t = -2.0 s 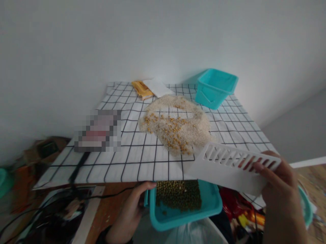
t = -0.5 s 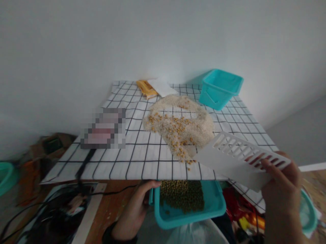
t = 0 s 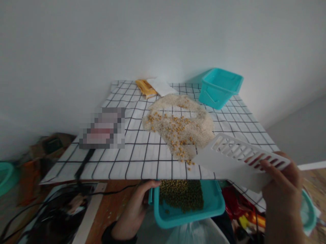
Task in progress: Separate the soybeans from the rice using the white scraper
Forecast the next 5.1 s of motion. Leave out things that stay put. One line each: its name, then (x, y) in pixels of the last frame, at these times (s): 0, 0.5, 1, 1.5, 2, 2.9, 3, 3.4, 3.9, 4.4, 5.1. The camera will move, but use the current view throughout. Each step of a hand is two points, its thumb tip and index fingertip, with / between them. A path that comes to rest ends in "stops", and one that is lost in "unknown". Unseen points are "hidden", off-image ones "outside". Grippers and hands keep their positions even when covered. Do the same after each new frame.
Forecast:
white slotted scraper: (241, 161) (239, 164) (238, 165) (234, 158) (229, 157) (229, 160) (226, 159) (222, 155) (223, 155) (221, 132) (225, 136)
right hand: (259, 159)/(266, 161) (257, 162)/(263, 163) (255, 162)/(260, 164) (250, 154)/(256, 155) (247, 154)/(252, 157) (248, 155)/(252, 156) (244, 155)/(248, 155) (239, 152)/(242, 153) (239, 151)/(244, 154) (236, 132)/(240, 134) (241, 138)/(247, 140)

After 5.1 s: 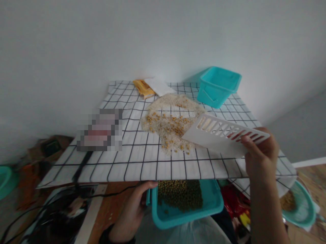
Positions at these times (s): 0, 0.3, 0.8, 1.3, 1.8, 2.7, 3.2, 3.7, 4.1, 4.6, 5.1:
white slotted scraper: (224, 136) (222, 144) (222, 148) (220, 154) (219, 155) (205, 121) (219, 134) (221, 150) (217, 155) (214, 159) (183, 168)
teal tub with beans: (186, 201) (186, 201) (186, 200) (187, 200) (187, 200) (185, 201) (184, 200) (185, 200) (185, 200) (184, 199) (172, 197)
left hand: (156, 182)/(155, 184) (156, 183)/(156, 183) (156, 182)/(155, 185) (157, 182)/(155, 183) (156, 183)/(155, 184) (155, 182)/(155, 182) (154, 183)/(153, 182) (154, 183)/(153, 183) (155, 182)/(153, 182) (153, 182)/(152, 182) (141, 184)/(140, 186)
right hand: (240, 136)/(246, 138) (238, 142)/(241, 144) (238, 148)/(243, 147) (237, 153)/(242, 152) (237, 154)/(239, 153) (218, 119)/(218, 122) (235, 133)/(238, 134) (240, 150)/(243, 149) (235, 154)/(236, 154) (231, 157)/(231, 157) (201, 161)/(201, 166)

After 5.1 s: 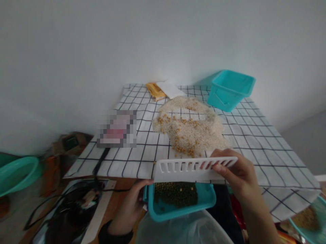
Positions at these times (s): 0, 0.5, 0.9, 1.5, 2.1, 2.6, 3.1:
white slotted scraper: (194, 170) (187, 164) (215, 159) (223, 129) (217, 156) (220, 152) (219, 149)
teal tub with beans: (181, 198) (176, 196) (177, 197) (197, 209) stops
left hand: (152, 182)/(150, 184) (148, 189)/(146, 184) (149, 192)/(148, 185) (163, 189)/(165, 190) (162, 186)/(165, 187) stops
right hand: (212, 164)/(212, 169) (205, 158)/(202, 162) (232, 156)/(233, 157) (241, 128)/(243, 131) (237, 152)/(237, 153) (239, 150)/(240, 150) (239, 147)/(240, 147)

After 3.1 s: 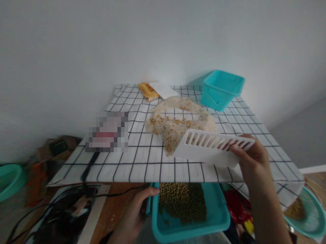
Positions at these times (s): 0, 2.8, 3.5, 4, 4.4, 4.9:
white slotted scraper: (212, 148) (221, 163) (208, 153) (207, 150) (210, 157) (201, 146)
right hand: (230, 145)/(231, 146) (238, 161)/(239, 158) (224, 149)/(225, 151) (223, 147)/(226, 148) (228, 154)/(228, 154) (216, 146)/(217, 147)

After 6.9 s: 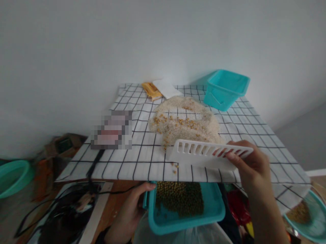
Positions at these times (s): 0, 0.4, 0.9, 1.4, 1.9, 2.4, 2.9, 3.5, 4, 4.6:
white slotted scraper: (209, 154) (220, 151) (218, 110) (202, 112) (206, 112) (221, 128) stops
teal tub with beans: (185, 205) (185, 204) (187, 205) (187, 205) (188, 206) (190, 201) (195, 205) stops
left hand: (155, 187)/(154, 187) (155, 185)/(152, 189) (157, 186)/(156, 188) (157, 186)/(156, 186) (158, 185)/(157, 188) (161, 184)/(161, 187) (171, 197)/(173, 196) (172, 198)/(170, 199) (173, 199)/(171, 196) (174, 201)/(174, 195)
right hand: (225, 153)/(225, 153) (236, 150)/(240, 149) (230, 108)/(232, 110) (212, 105)/(214, 106) (216, 106)/(219, 105) (234, 130)/(237, 130) (230, 131)/(235, 132) (231, 132)/(239, 133) (231, 133)/(241, 134) (232, 133)/(241, 135)

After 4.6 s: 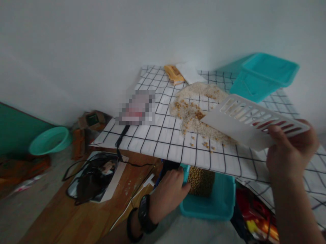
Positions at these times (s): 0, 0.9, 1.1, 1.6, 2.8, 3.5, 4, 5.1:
white slotted scraper: (253, 121) (249, 141) (247, 143) (247, 148) (228, 143) (223, 100) (231, 111) (262, 158)
teal tub with beans: (207, 191) (203, 192) (202, 192) (200, 190) (193, 185) (193, 185) (194, 185) (198, 188)
left hand: (186, 182)/(185, 178) (175, 176)/(174, 178) (175, 175)/(174, 176) (173, 172)/(170, 173) (164, 168)/(164, 166) (164, 166)/(163, 163) (167, 167)/(168, 162) (172, 168)/(171, 163)
right hand: (266, 127)/(278, 130) (268, 143)/(274, 142) (266, 145)/(270, 144) (269, 148)/(273, 148) (249, 138)/(251, 138) (239, 95)/(240, 99) (252, 106)/(253, 110) (284, 160)/(285, 157)

